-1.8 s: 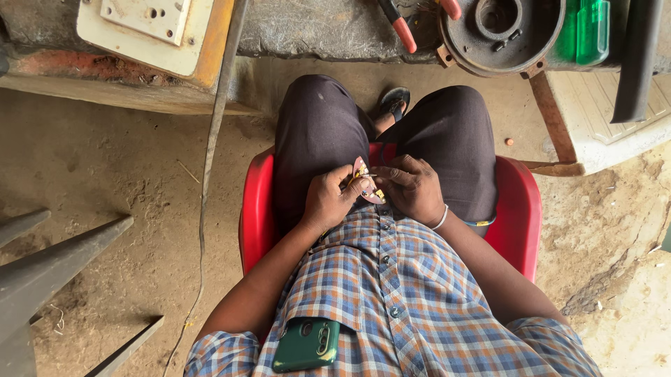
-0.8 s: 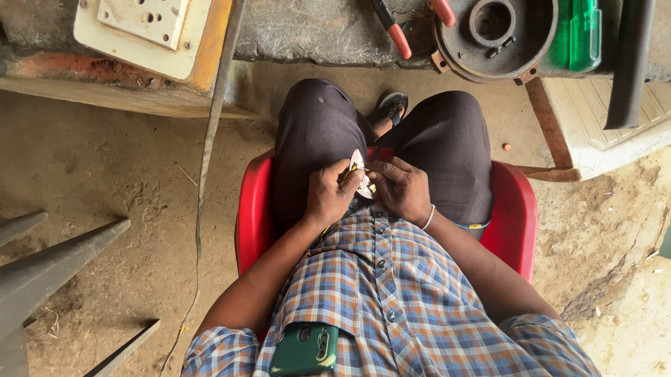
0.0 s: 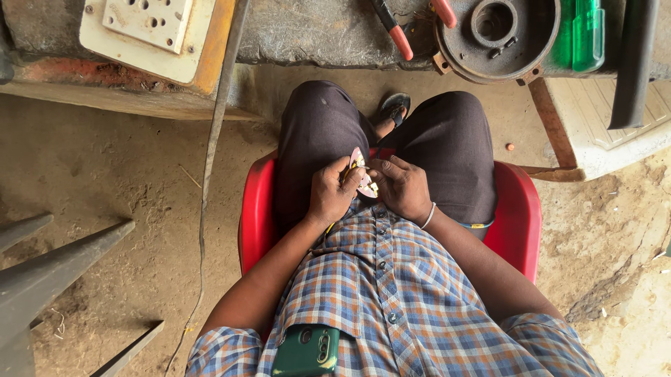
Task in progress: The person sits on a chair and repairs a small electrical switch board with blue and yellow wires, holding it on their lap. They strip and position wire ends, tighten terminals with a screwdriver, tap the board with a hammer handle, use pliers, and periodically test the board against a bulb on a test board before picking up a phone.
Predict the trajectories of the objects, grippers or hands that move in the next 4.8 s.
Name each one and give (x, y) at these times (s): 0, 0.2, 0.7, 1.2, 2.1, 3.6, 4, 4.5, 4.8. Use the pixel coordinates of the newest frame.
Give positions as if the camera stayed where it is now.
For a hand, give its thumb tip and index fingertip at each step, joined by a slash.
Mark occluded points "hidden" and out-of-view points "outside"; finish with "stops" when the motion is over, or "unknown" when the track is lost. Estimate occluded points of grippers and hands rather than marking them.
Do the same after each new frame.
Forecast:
small switch board with blue and yellow wires: (363, 174) (361, 172) (359, 171) (362, 171) (340, 51) (373, 71) (373, 73) (375, 73) (370, 78)
small yellow screwdriver: (370, 169) hidden hidden hidden (405, 102) (396, 76) (381, 69) (383, 67) (418, 91)
left hand: (363, 168)/(362, 169) (362, 167)/(362, 166) (360, 166)/(360, 169) (361, 166)/(359, 170) (334, 65)/(313, 20) (351, 62)/(361, 21) (363, 63)/(370, 22) (360, 60)/(373, 30) (356, 61)/(371, 28)
right hand: (369, 172)/(370, 162) (369, 172)/(367, 163) (365, 172)/(359, 169) (368, 168)/(365, 170) (397, 115)/(395, 78) (402, 91)/(393, 60) (401, 99)/(383, 68) (397, 101)/(387, 69) (402, 99)/(412, 80)

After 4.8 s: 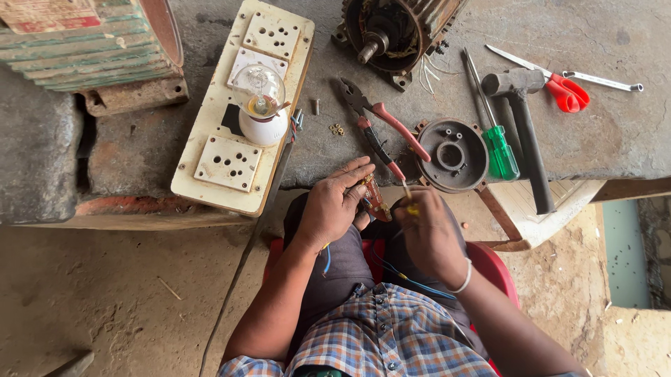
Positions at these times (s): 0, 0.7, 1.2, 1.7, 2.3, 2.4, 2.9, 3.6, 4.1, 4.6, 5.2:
small switch board with blue and yellow wires: (374, 198) (367, 194) (363, 186) (371, 186) (372, 187) (374, 187) (371, 225) (353, 244) (346, 235) stops
small yellow screwdriver: (411, 205) (376, 216) (385, 215) (407, 200) (390, 194) (384, 195) (412, 212) (387, 218) (369, 250) (364, 244) (361, 239)
left hand: (363, 187)/(371, 166) (348, 226)/(356, 198) (350, 203)/(358, 173) (365, 210)/(367, 178) (373, 201)/(366, 175) (373, 196)/(367, 176) (381, 229)/(379, 214) (356, 243)/(364, 224) (350, 239)/(351, 220) stops
right hand: (399, 211)/(405, 198) (359, 218)/(362, 215) (379, 223)/(381, 200) (400, 206)/(395, 186) (398, 212)/(391, 192) (394, 215)/(387, 195) (396, 222)/(391, 208) (388, 231)/(380, 217) (368, 257)/(365, 242) (370, 253)/(367, 239) (367, 254)/(362, 237)

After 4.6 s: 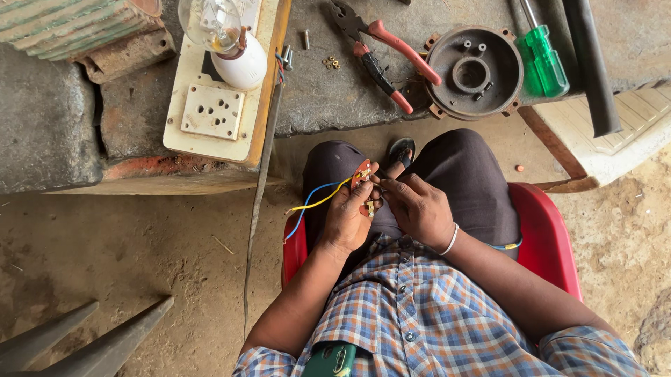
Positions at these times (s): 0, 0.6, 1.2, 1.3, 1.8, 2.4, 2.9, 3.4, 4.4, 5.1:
small switch board with blue and yellow wires: (364, 185) (363, 185) (367, 182) (369, 180) (375, 170) (371, 168) (370, 185) (399, 189) (401, 184) (402, 183)
small yellow screwdriver: (381, 186) (377, 181) (380, 179) (383, 178) (391, 168) (391, 175) (413, 165) (418, 158) stops
smartphone in green case: (330, 360) (330, 360) (330, 360) (330, 360) (330, 360) (330, 360) (330, 360) (330, 360) (307, 257) (326, 257)
left hand: (367, 184)/(374, 166) (364, 183)/(372, 168) (369, 181)/(376, 163) (372, 178)/(376, 159) (382, 167)/(387, 155) (378, 166)/(379, 155) (379, 182)/(379, 173) (382, 285)/(382, 265) (262, 260)/(333, 215) (287, 248)/(347, 226)
right hand: (388, 196)/(382, 180) (385, 197)/(377, 178) (391, 196)/(383, 177) (396, 195)/(387, 175) (397, 182)/(393, 164) (389, 179)/(385, 168) (396, 161)/(390, 158) (405, 161)/(395, 168) (404, 156)/(396, 163) (407, 155)/(403, 165)

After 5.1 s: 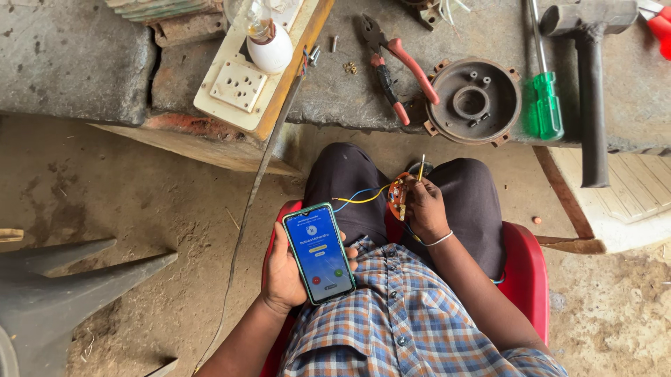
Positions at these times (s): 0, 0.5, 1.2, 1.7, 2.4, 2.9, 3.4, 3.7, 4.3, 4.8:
small yellow screwdriver: (420, 174) (421, 174) (424, 172) (432, 171) stops
smartphone in green case: (319, 253) (319, 250) (320, 243) (308, 231) (302, 226) (302, 226) stops
left hand: (272, 224)/(331, 219) (299, 255)/(331, 238) (337, 266)/(320, 228) (317, 254)/(300, 211) (316, 249)/(297, 214) (318, 247)/(297, 214) stops
right hand: (408, 172)/(403, 180) (410, 172)/(403, 178) (411, 171)/(404, 175) (419, 167)/(409, 168) stops

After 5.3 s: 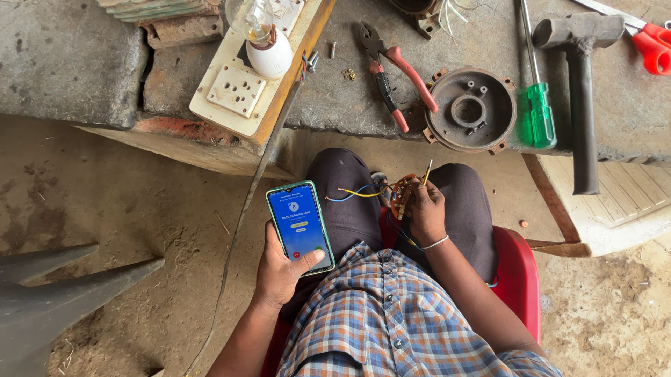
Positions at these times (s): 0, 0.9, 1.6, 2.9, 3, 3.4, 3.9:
small switch board with blue and yellow wires: (402, 196) (402, 195) (403, 195) (426, 185) (424, 189) (418, 201) (406, 183)
small yellow screwdriver: (427, 177) (427, 176) (427, 178) (455, 160) (453, 161) (445, 166) (428, 176)
smartphone in green case: (300, 229) (305, 230) (324, 232) hidden hidden hidden hidden
left hand: (320, 253)/(296, 219) (281, 227)/(297, 213) (276, 242)/(341, 230) (435, 357)/(464, 331) (421, 336)/(450, 317) (408, 199)/(402, 168) (398, 178)/(402, 172)
right hand: (413, 172)/(405, 175) (415, 172)/(406, 174) (417, 170)/(405, 176) (442, 161)/(430, 165) (439, 166)/(428, 170) (432, 176)/(421, 176) (431, 184)/(427, 167)

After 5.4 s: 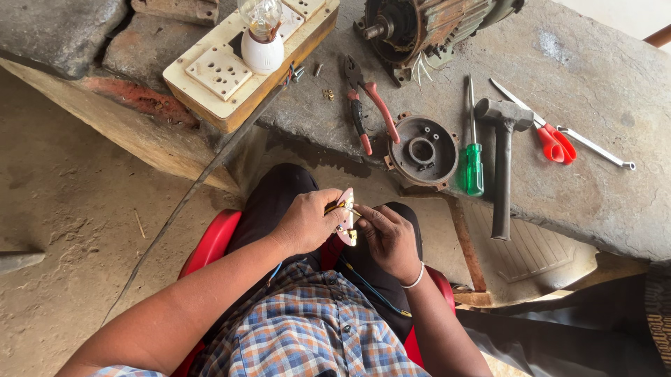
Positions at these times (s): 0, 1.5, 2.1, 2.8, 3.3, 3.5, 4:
right hand: (360, 221)/(357, 206) (356, 222)/(359, 190) (356, 225)/(354, 196) (358, 222)/(357, 212) stops

